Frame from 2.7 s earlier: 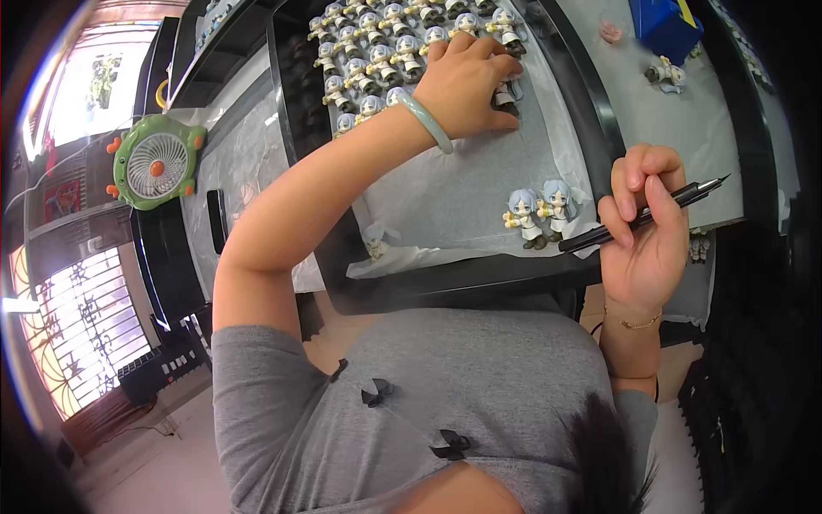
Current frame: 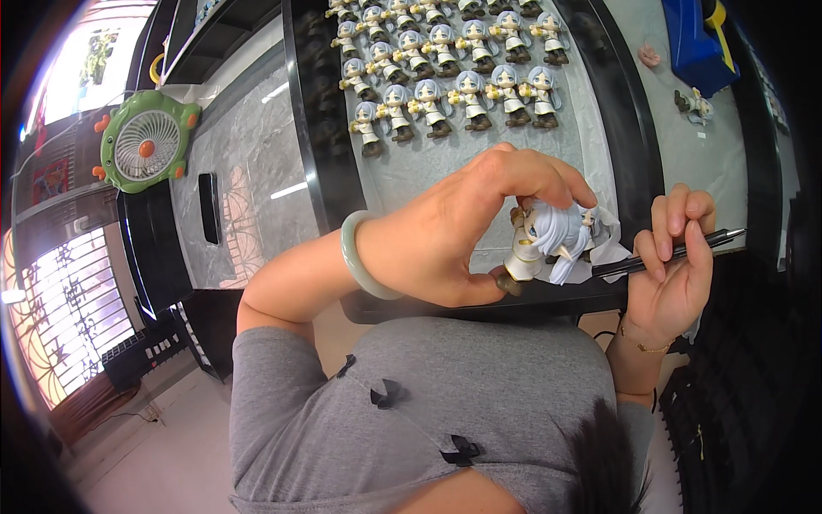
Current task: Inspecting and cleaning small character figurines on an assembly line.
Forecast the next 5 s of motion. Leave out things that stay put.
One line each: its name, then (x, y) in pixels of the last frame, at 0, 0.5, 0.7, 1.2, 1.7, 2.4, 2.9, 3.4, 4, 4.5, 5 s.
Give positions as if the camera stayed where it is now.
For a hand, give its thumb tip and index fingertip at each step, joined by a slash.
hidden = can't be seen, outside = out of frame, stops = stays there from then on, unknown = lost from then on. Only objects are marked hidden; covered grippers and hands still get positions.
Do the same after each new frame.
white-haired character figurine: (539, 242) (536, 239) (527, 227) (531, 252) (538, 250) (547, 250) (523, 241) (506, 254) (501, 247) (494, 235) (493, 249)
black craft knife: (670, 252) (668, 250) (668, 250) (668, 252) (678, 249) (659, 259) (693, 297) (565, 250) (594, 254) (612, 254) (568, 249)
left hand: (518, 278)/(564, 203) (509, 277)/(547, 174) (498, 285)/(547, 191) (472, 350)/(552, 193) (504, 336)/(576, 188) (518, 339)/(560, 194) (505, 337)/(549, 171) (490, 357)/(529, 187) (492, 350)/(529, 183) (463, 386)/(536, 162) (463, 385)/(537, 177)
right hand: (696, 224)/(688, 212) (694, 224)/(689, 210) (695, 224)/(689, 210) (694, 225)/(689, 212) (663, 253)/(658, 217) (572, 273)/(589, 234) (705, 332)/(703, 249) (590, 270)/(593, 219) (579, 261)/(585, 219) (612, 272)/(617, 225) (575, 265)/(590, 218)

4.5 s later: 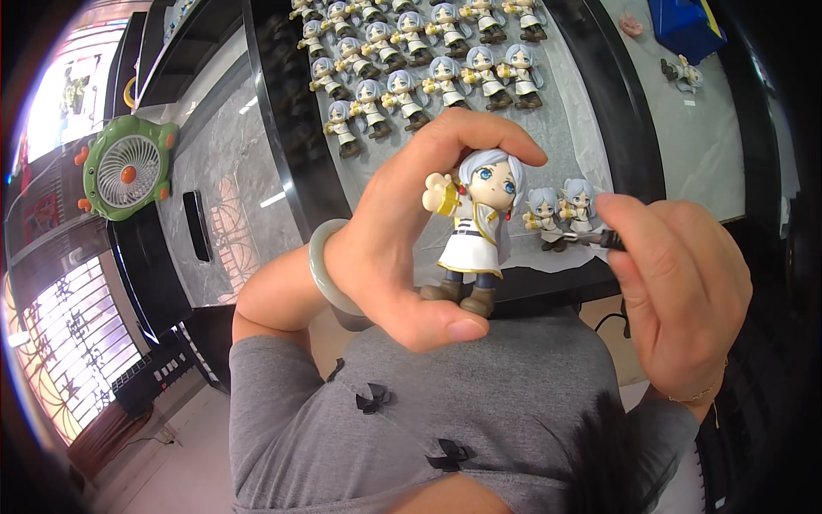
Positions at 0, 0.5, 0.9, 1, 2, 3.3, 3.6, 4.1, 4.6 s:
black craft knife: (609, 239) (560, 239) (548, 226) (548, 224) (574, 228) (561, 227) (555, 236) (526, 221) (523, 212)
left hand: (458, 399)/(514, 147) (459, 395)/(518, 164) (459, 398)/(515, 164) (462, 397)/(511, 159) (462, 397)/(501, 144) (473, 389)/(494, 142) (449, 420)/(497, 150) (477, 375)/(490, 149) (491, 350)/(487, 144)
right hand: (611, 259)/(612, 207) (569, 254)/(581, 203) (568, 248)/(576, 199) (570, 244)/(578, 196) (585, 249)/(580, 189) (571, 241)/(581, 195) (543, 256)/(584, 226) (524, 258)/(580, 236) (531, 238)/(575, 226)

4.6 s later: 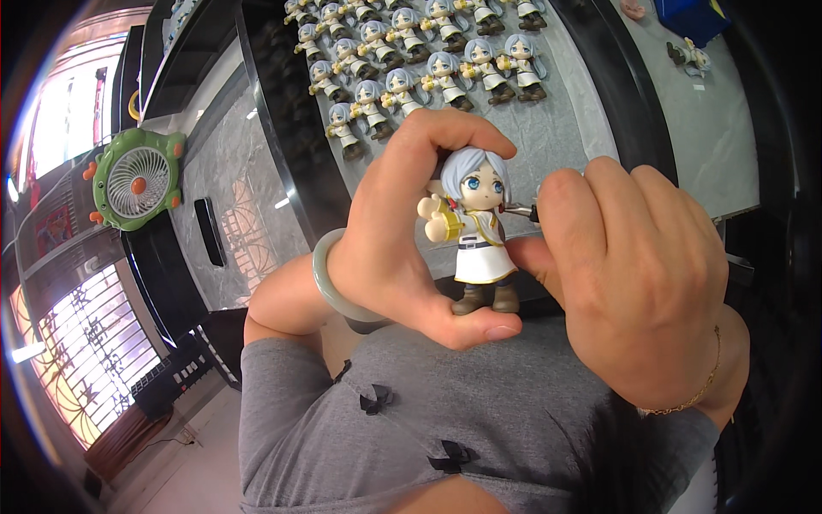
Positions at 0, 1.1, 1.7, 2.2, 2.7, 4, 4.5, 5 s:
white-haired character figurine: (478, 229) (452, 170) (528, 199) (533, 214) (535, 210) (481, 164) (488, 166) (498, 172)
black craft knife: (532, 213) (676, 197) hidden hidden hidden hidden hidden hidden
left hand: (498, 358)/(489, 143) (474, 269)/(477, 95) (517, 268)/(499, 154) (520, 255)/(498, 166) (521, 250)/(494, 160) (500, 259)/(506, 157) (499, 259)/(514, 157) (510, 271)/(509, 160)
right hand: (540, 240)/(586, 228) (705, 190)/(676, 106) (593, 227)/(569, 190) (543, 242)/(548, 187) (543, 240)/(546, 169) (732, 274)/(726, 201) (784, 188)/(775, 175) (675, 140)/(681, 132)

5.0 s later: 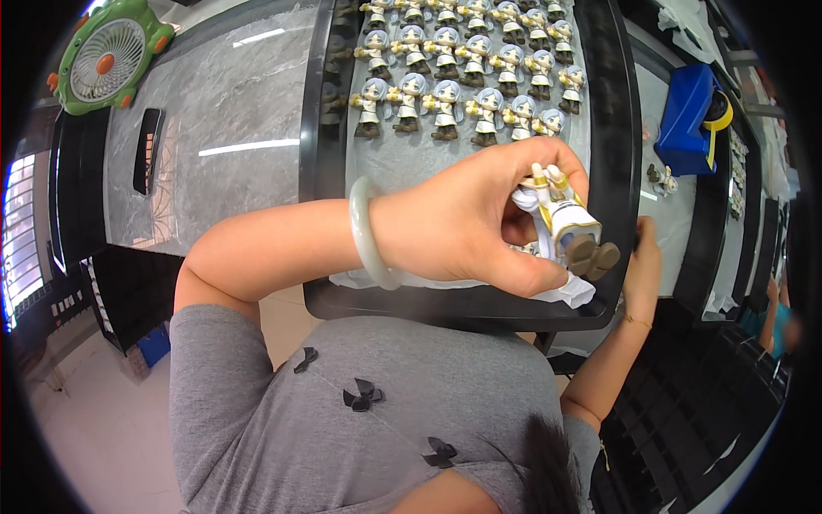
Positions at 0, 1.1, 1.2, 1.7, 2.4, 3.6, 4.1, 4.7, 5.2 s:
white-haired character figurine: (563, 221) (579, 236) (577, 236) (578, 236) (568, 246) (561, 274) (565, 179) (572, 146) (575, 141)
black craft knife: hidden hidden hidden hidden (674, 291) (649, 294) (654, 298) (655, 303) (649, 303)
left hand: (546, 294)/(571, 216) (546, 282)/(564, 213) (546, 282)/(562, 213) (547, 281)/(562, 214) (550, 247)/(587, 196) (527, 310)/(573, 180) (546, 206)/(587, 132) (554, 169)/(583, 124) (512, 255)/(509, 220)
right hand: (625, 232)/(631, 228) (545, 258)/(569, 238) (545, 258)/(569, 236) (545, 258)/(562, 226) (654, 306)/(647, 293) (667, 315)/(641, 301) (665, 319)/(641, 305) stops

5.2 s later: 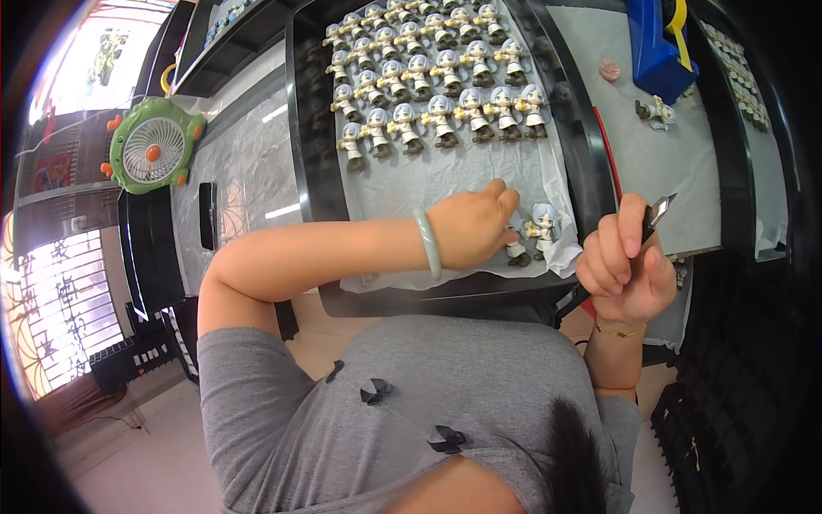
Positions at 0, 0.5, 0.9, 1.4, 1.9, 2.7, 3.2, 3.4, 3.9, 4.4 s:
white-haired character figurine: (514, 242) (459, 187) (461, 201) (469, 226) (358, 156) (358, 185) stops
white-haired character figurine: (542, 229) (542, 229) (542, 229) (542, 229) (542, 229) (556, 234) (474, 201) (469, 207) (468, 219) (476, 221)
left hand: (510, 239)/(501, 208) (445, 216)/(498, 129) (453, 264)/(482, 145) (468, 267)/(480, 184) (370, 202)/(374, 126) (536, 232)/(537, 200) (461, 198)/(505, 143) (431, 265)/(501, 140) (424, 263)/(476, 157) (455, 254)/(494, 172)

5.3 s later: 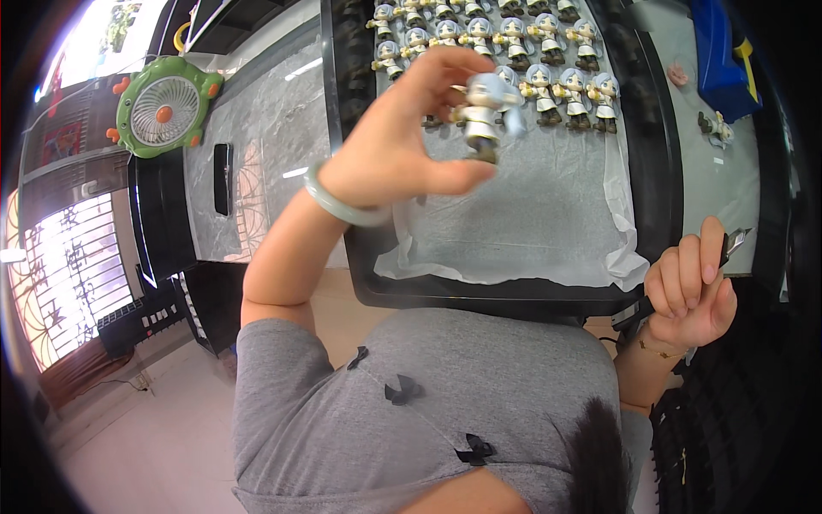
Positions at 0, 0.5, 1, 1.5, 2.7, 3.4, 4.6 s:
white-haired character figurine: (483, 118) (461, 99) (493, 131) (493, 131) (493, 131) (493, 131) hidden
black craft knife: (700, 272) (686, 263) (750, 242) (697, 165) (522, 164) (510, 115) (707, 162)
black tray partly filled with figurines: (501, 135) (501, 135) (501, 135) (466, 79) (326, 132) (350, 128) (196, 203)
black tray full of figurines: hidden (155, 221) (155, 221) (161, 208) (164, 229) (199, 327) (506, 113)
left hand: (480, 180)/(495, 79) (444, 177)/(449, 133) (196, 227)/(169, 234) (166, 263)/(163, 273) (161, 306)/(174, 290) (243, 410)/(242, 388) (410, 385)/(363, 383)
right hand: (734, 293)/(710, 274) (728, 273)/(712, 262) (766, 208)/(758, 202) (647, 180)/(651, 125) (471, 192)/(458, 131) (485, 134)/(486, 96) (672, 91)/(660, 50)

